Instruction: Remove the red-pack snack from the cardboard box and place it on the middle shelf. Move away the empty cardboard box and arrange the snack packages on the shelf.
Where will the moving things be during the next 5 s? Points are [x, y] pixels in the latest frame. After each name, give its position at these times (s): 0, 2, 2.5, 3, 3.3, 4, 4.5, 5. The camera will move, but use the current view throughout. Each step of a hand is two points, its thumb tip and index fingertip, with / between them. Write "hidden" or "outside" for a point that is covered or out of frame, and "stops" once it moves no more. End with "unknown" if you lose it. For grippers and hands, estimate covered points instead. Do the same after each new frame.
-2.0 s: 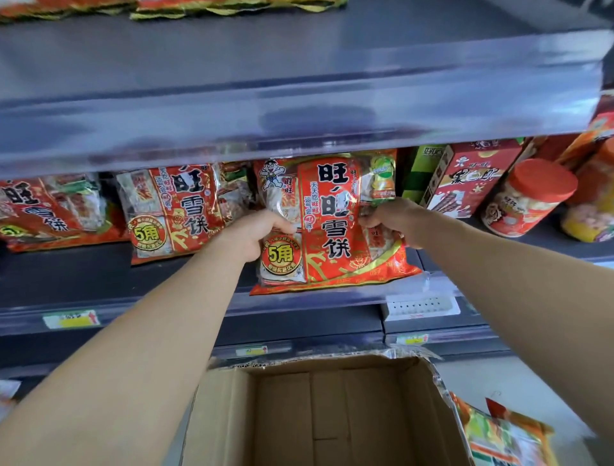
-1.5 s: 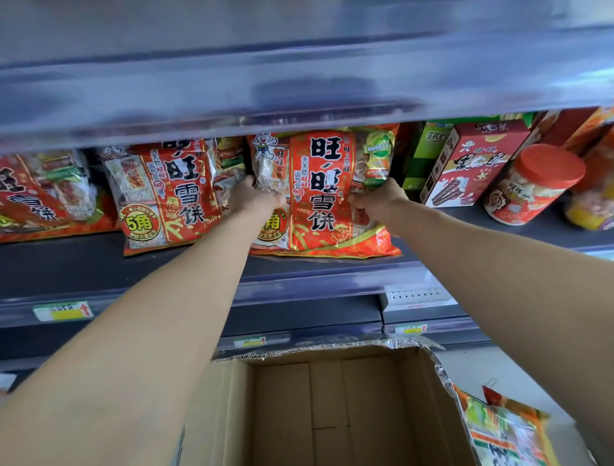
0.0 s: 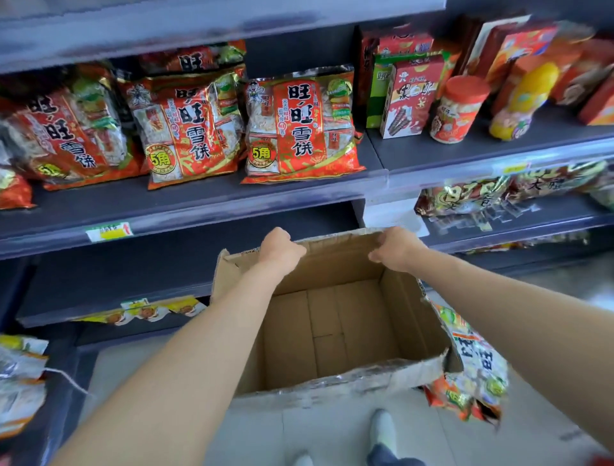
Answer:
empty cardboard box with taped edges: [331, 317] hidden hidden outside outside outside stops

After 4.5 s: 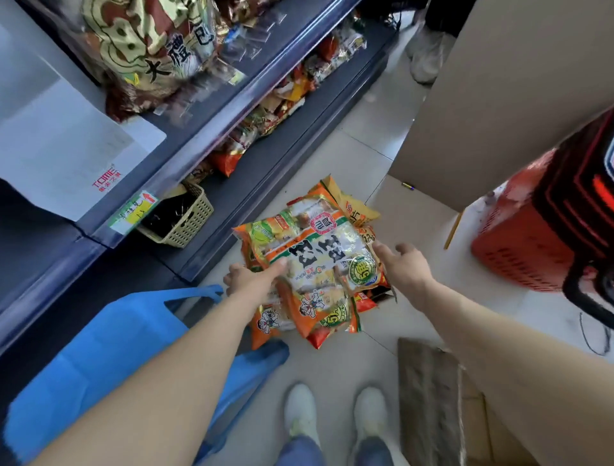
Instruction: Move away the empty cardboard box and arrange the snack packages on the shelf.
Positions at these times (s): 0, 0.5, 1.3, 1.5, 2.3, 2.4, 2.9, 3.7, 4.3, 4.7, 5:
cardboard box of snack bags: [317, 274] [317, 274] [323, 273] [323, 271] [323, 273] [324, 271] [324, 264] [333, 253] [258, 231] [82, 389] [57, 464]
orange rice cracker pack: [315, 252] [315, 252] [320, 249] [320, 250] [321, 245] [321, 243] [320, 239] [326, 205] [71, 52] outside outside
orange rice cracker pack: [288, 317] [288, 317] [300, 312] [298, 311] [300, 311] [301, 311] [298, 303] [313, 302] [137, 439] outside outside
left hand: [284, 258]/[239, 265] [302, 258]/[266, 268] [272, 256]/[283, 260] [278, 256]/[291, 259] [284, 264]/[297, 267] [285, 264]/[299, 266] [287, 253]/[298, 257] [281, 237]/[305, 244] unknown
right hand: [376, 237]/[397, 243] [379, 236]/[397, 244] [383, 238]/[369, 258] [379, 235]/[361, 253] [370, 232]/[352, 248] [368, 230]/[351, 246] [366, 256]/[354, 251] [377, 224]/[375, 231] [324, 96]/[333, 140] outside outside

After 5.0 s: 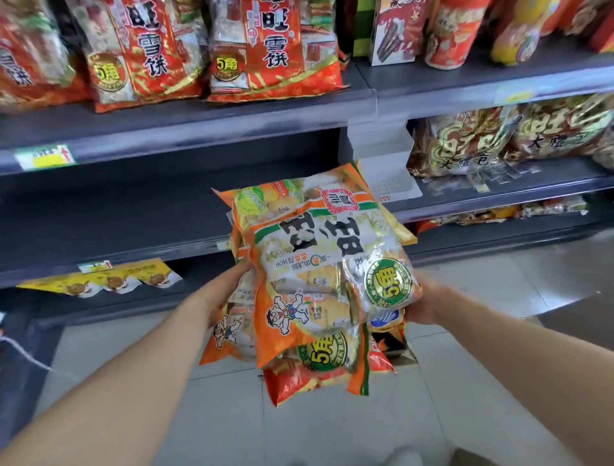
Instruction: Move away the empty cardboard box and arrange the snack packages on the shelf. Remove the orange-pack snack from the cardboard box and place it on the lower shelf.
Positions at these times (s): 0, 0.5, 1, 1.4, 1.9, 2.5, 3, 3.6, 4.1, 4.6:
orange rice cracker pack: [321, 250] [325, 251] [317, 243] [324, 247] [309, 213] [93, 183] [36, 246] [144, 240] [183, 213] [218, 173]
orange rice cracker pack: [293, 346] [272, 334] [300, 325] stops
left hand: [258, 246]/[277, 269] [236, 224]/[219, 232] [302, 237]/[263, 236] [314, 224]/[265, 233] [290, 199]/[242, 197] outside outside [82, 217]/[66, 193] [143, 213]/[134, 205] [187, 181]/[178, 174]
right hand: [376, 265]/[371, 289] [385, 193]/[387, 224] [330, 221]/[367, 216] [354, 232]/[389, 224] [345, 195]/[366, 182] [45, 165]/[149, 141] outside/[76, 196] [144, 230]/[159, 225] [181, 205]/[194, 206] [221, 173]/[230, 167]

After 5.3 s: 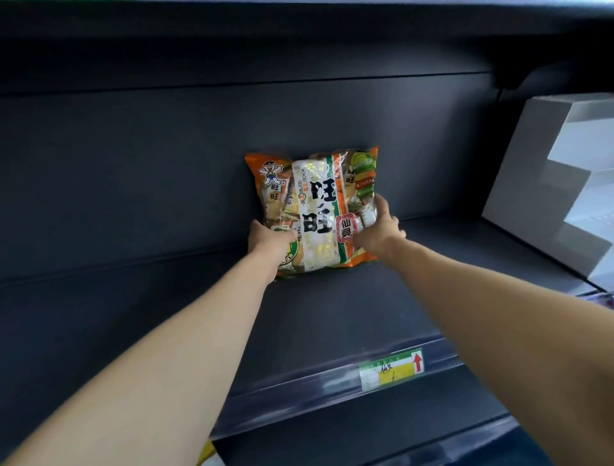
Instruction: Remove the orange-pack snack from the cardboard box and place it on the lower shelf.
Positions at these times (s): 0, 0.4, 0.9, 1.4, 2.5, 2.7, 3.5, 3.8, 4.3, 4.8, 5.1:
orange rice cracker pack: [319, 209] [320, 202] [317, 197] [271, 158] stops
orange rice cracker pack: hidden hidden hidden hidden hidden hidden [353, 290] [333, 245] [319, 221] [317, 229] [324, 223]
left hand: [293, 229]/[259, 219] [292, 235]/[273, 214] [335, 223]/[331, 204] [547, 173]/[545, 130] unknown
right hand: [356, 238]/[375, 194] [353, 239]/[374, 197] [359, 233]/[372, 212] [561, 221]/[584, 158] unknown

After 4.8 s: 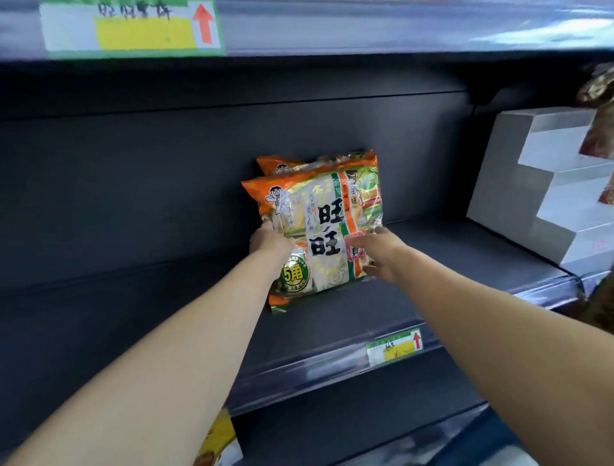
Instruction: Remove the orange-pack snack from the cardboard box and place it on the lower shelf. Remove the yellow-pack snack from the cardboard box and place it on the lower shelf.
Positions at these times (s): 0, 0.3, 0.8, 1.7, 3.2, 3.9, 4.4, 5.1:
left hand: [291, 238]/[279, 223] [296, 241]/[272, 229] [378, 219]/[371, 208] outside outside outside outside unknown
right hand: [346, 241]/[364, 230] [354, 250]/[375, 232] [389, 233]/[404, 214] outside unknown

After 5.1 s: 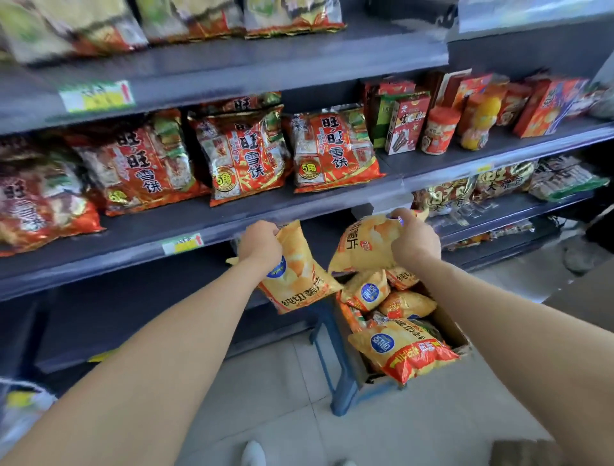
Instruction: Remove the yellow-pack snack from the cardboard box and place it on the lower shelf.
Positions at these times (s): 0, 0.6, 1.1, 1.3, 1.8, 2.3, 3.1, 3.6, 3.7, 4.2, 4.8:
yellow potato chip bag: [290, 271] [163, 315] [128, 327] [132, 322] [147, 297] [141, 277] [144, 261] [142, 260] [136, 260] [132, 260] [133, 270]
yellow potato chip bag: [374, 244] [241, 288] [187, 309] [188, 303] [186, 279] [186, 261] [185, 254] [184, 248] [179, 248] [175, 249] [172, 259]
left hand: [264, 243]/[275, 244] [132, 304]/[152, 300] [100, 313]/[118, 306] [106, 307]/[116, 302] [127, 279]/[131, 272] [125, 257]/[126, 247] [154, 264]/[129, 243] [156, 269]/[120, 256] [150, 269]/[116, 258] [141, 271]/[111, 257] [176, 274]/[170, 264]
right hand: [411, 242]/[393, 212] [264, 255]/[247, 257] [215, 284]/[203, 286] [212, 283]/[204, 284] [206, 264]/[200, 265] [200, 244]/[194, 243] [185, 253]/[200, 227] [191, 262]/[203, 236] [191, 260]/[198, 236] [190, 262]/[199, 248] [192, 270]/[198, 261]

